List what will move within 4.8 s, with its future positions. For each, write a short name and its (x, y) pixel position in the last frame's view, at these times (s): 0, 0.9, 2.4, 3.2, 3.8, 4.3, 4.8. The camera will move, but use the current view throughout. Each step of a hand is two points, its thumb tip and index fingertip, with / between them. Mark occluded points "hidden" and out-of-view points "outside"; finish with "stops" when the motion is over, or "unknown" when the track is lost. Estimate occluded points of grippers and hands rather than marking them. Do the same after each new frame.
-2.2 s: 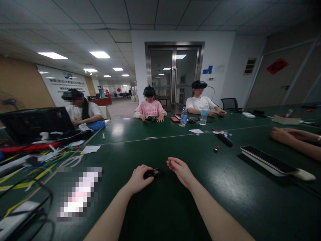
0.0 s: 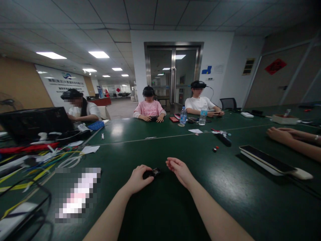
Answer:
right hand: (170, 161)/(168, 159) (171, 161)/(168, 159) (170, 161)/(167, 159) (170, 161)/(167, 159) (170, 162)/(167, 159) (162, 169)/(158, 164) (158, 176)/(156, 167)

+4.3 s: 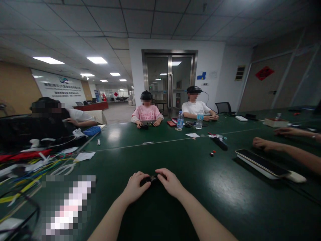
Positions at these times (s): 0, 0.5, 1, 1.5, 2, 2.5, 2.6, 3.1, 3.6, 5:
small metallic battery: (152, 178) (152, 178) (152, 178) (153, 180) (153, 180) (155, 175) (158, 172) (166, 164) (170, 162) (171, 162)
right hand: (159, 175)/(156, 170) (155, 182)/(153, 173) (156, 180)/(154, 171) (156, 184)/(153, 180) (156, 185)/(153, 180) (158, 176)/(156, 172) (159, 173)/(158, 169) (168, 164)/(167, 161) (173, 162)/(170, 160) (173, 163)/(172, 160)

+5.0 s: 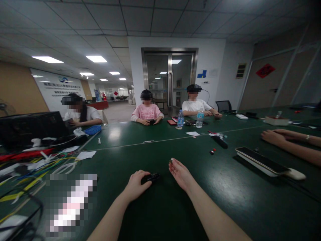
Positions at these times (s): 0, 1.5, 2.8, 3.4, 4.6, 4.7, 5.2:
small metallic battery: (171, 161) (154, 175) stops
right hand: (173, 161)/(172, 159) (156, 182)/(154, 173) (169, 171)/(163, 165) (171, 174)/(165, 171) stops

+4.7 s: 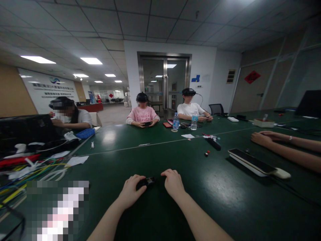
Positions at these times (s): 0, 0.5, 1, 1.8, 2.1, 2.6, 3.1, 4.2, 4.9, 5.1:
small metallic battery: (149, 180) (149, 180) (149, 180) hidden hidden (149, 181) (154, 174) (168, 162) stops
right hand: (167, 178)/(161, 174) (167, 178)/(160, 175) (168, 178)/(162, 172) (151, 186)/(148, 182) (151, 187)/(148, 182) (152, 184)/(149, 180) (155, 175)/(154, 171) (171, 163)/(169, 161) stops

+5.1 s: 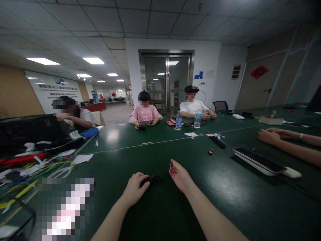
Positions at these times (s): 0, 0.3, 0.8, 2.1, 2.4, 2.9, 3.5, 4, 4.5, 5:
small metallic battery: (171, 162) (171, 162) (171, 163) (160, 169) (154, 177) stops
right hand: (174, 163)/(172, 161) (173, 162)/(171, 161) (174, 163)/(172, 162) (162, 171)/(161, 165) (157, 178)/(155, 173) (156, 186)/(152, 180) (159, 183)/(154, 175) (159, 181)/(154, 175) (160, 181)/(155, 173) (160, 177)/(155, 172)

